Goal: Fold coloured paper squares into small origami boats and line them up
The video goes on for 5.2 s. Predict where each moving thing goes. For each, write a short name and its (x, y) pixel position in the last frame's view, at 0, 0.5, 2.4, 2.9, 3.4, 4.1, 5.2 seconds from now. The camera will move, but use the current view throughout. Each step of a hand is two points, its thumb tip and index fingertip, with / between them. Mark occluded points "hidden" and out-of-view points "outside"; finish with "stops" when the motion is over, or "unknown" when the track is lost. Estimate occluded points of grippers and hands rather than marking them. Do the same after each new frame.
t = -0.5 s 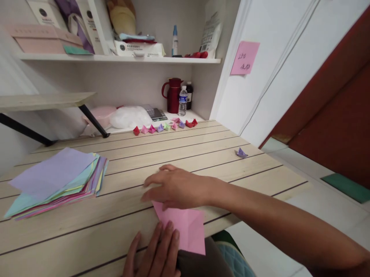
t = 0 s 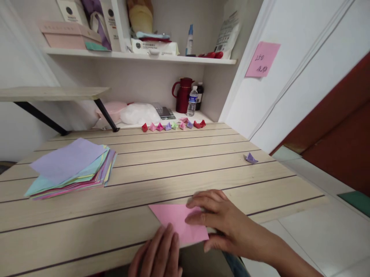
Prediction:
pink origami paper: (182, 223) (174, 219) (173, 217) (167, 219) (162, 180) (174, 149) (170, 148)
right hand: (200, 252)/(187, 224) (185, 213)/(194, 213) (181, 215)/(177, 199) (173, 235)/(170, 215) (157, 180)/(169, 175) (174, 140)/(179, 148) (181, 136)/(172, 134)

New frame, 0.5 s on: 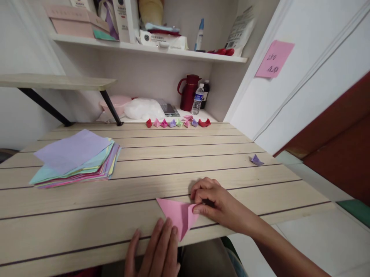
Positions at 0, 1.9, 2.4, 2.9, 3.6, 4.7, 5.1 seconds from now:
pink origami paper: (179, 215) (179, 214) (173, 216) (169, 176) (181, 145) (178, 145) (183, 151)
right hand: (191, 210)/(200, 211) (186, 212)/(183, 196) (179, 232)/(176, 211) (164, 175)/(177, 172) (182, 136)/(186, 145) (190, 132)/(180, 130) (188, 138)/(181, 127)

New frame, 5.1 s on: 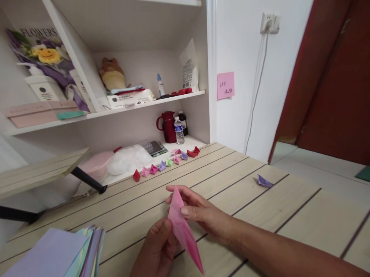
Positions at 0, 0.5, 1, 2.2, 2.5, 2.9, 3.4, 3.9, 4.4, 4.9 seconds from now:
pink origami paper: (182, 228) (181, 228) (178, 226) (176, 222) (176, 221) (177, 221) (177, 220) (183, 221) (180, 217) (184, 219)
left hand: (169, 220)/(167, 244) (169, 220)/(166, 243) (168, 217)/(164, 237) (166, 214)/(163, 238) (166, 213)/(163, 237) (165, 212)/(163, 239) (165, 212)/(162, 237) (170, 213)/(166, 235) (168, 210)/(166, 233) (173, 213)/(174, 227)
right hand: (181, 213)/(169, 191) (181, 212)/(169, 205) (182, 212)/(171, 203) (182, 226)/(169, 202) (181, 225)/(168, 207) (180, 224)/(169, 210) (181, 223)/(171, 209) (179, 223)/(170, 192) (183, 224)/(170, 197) (182, 220)/(179, 217)

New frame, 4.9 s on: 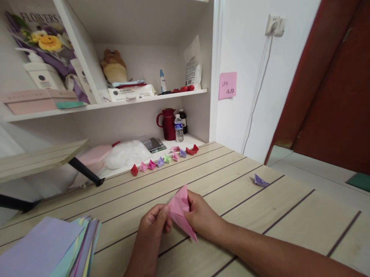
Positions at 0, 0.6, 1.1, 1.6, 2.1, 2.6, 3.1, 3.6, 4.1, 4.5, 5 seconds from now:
pink origami paper: (180, 212) (182, 221) (181, 217) (179, 225) (180, 231) (183, 232) (184, 233) (190, 262) outside outside outside
left hand: (170, 205)/(170, 220) (174, 208)/(172, 200) (181, 212)/(166, 194) (173, 229)/(168, 200) (165, 232)/(172, 215) (167, 238)/(177, 221) (172, 228)/(177, 207) outside/(184, 244) outside outside outside
right hand: (178, 213)/(176, 210) (180, 213)/(182, 213) (182, 213)/(181, 212) (182, 216)/(178, 212) (181, 221)/(176, 217) (195, 228)/(179, 223) (194, 238)/(181, 224) outside/(183, 232) outside outside outside

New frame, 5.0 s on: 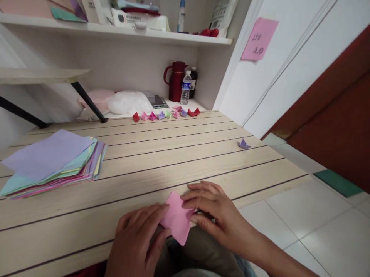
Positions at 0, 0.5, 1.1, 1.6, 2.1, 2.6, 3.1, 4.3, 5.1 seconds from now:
left hand: (165, 227)/(170, 209) (168, 227)/(169, 209) (160, 213)/(163, 199) (146, 236)/(169, 224) (154, 232)/(170, 210) (161, 235)/(172, 213) (161, 237)/(172, 212) (161, 232)/(171, 215) unknown
right hand: (191, 218)/(184, 210) (189, 209)/(184, 210) (191, 199)/(180, 184) (191, 202)/(175, 199) (185, 206)/(175, 199) (193, 214)/(184, 217) (195, 222)/(182, 227) (189, 227)/(178, 215) (190, 226)/(173, 216)

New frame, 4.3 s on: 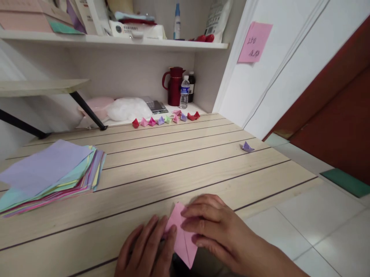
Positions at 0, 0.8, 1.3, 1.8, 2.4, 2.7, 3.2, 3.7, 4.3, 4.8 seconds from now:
pink origami paper: (182, 235) (183, 240) (190, 236) (198, 231) (192, 246) (190, 244) (189, 242) (185, 226) (181, 221) (179, 223)

